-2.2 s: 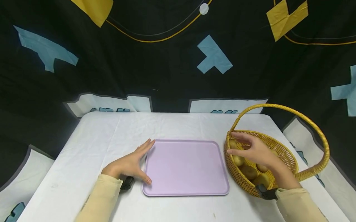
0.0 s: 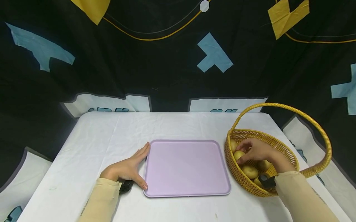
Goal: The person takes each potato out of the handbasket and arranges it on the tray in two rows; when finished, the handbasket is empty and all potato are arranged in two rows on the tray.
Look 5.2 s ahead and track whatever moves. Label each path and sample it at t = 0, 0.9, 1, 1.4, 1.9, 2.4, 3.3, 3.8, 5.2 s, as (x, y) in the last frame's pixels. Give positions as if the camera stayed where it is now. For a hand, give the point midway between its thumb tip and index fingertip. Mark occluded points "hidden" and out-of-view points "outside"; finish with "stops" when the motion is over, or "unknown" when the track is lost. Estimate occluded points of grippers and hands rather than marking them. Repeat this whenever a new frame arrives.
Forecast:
round yellow potato: (240, 156) (226, 144) (221, 144) (198, 147) (177, 151) (163, 151) (160, 149) stops
right hand: (232, 156) (220, 144) (215, 145) (193, 148) (172, 151) (158, 152) (155, 149) (155, 147) (206, 138)

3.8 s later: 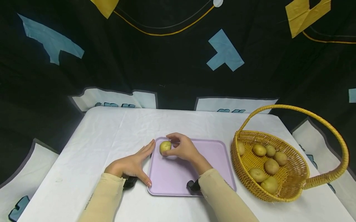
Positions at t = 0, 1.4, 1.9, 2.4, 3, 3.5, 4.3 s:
oval tan potato: (240, 148) (240, 148) (240, 148) (240, 148) (240, 148) (241, 149) (246, 142)
right hand: (161, 145) (213, 138) (233, 141) (238, 144) (233, 147) (233, 150) (238, 141)

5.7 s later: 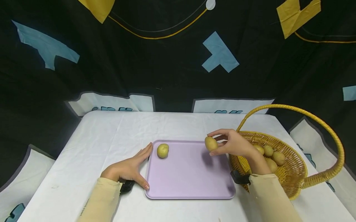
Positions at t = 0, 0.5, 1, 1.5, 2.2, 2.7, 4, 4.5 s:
oval tan potato: (211, 144) (194, 149) (181, 150) (178, 150) stops
right hand: (205, 145) (187, 150) (175, 151) (172, 151) (171, 151) (175, 148) (209, 140) (229, 143)

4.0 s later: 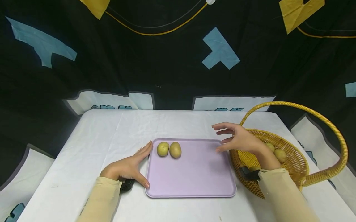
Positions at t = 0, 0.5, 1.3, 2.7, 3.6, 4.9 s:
small golden potato: (258, 148) (258, 148) (258, 148) (253, 149) (252, 148) (237, 143)
right hand: (210, 139) (229, 141) (247, 143) (246, 149) (245, 148) (230, 143)

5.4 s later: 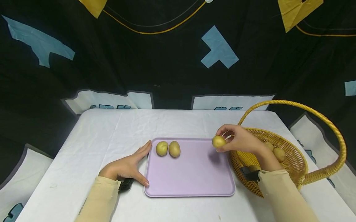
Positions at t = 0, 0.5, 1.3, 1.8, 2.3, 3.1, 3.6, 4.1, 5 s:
small golden potato: (219, 142) (202, 144) (189, 149) stops
right hand: (212, 144) (196, 146) (183, 151) (181, 151) (181, 149) (184, 147) (189, 145) (209, 141) (245, 156)

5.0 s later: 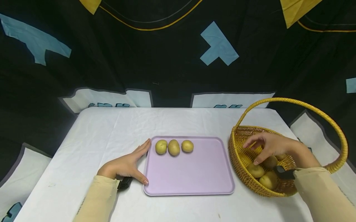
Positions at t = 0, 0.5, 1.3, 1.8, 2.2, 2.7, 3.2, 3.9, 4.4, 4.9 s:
oblong yellow potato: (255, 170) (255, 170) (253, 170) (254, 170) (253, 167) (254, 160) (248, 150) (232, 143) (216, 141) (205, 143)
right hand: (244, 155) (247, 164) (246, 171) (248, 172) (246, 168) (246, 160) (239, 150) (223, 144) (208, 142) (197, 143)

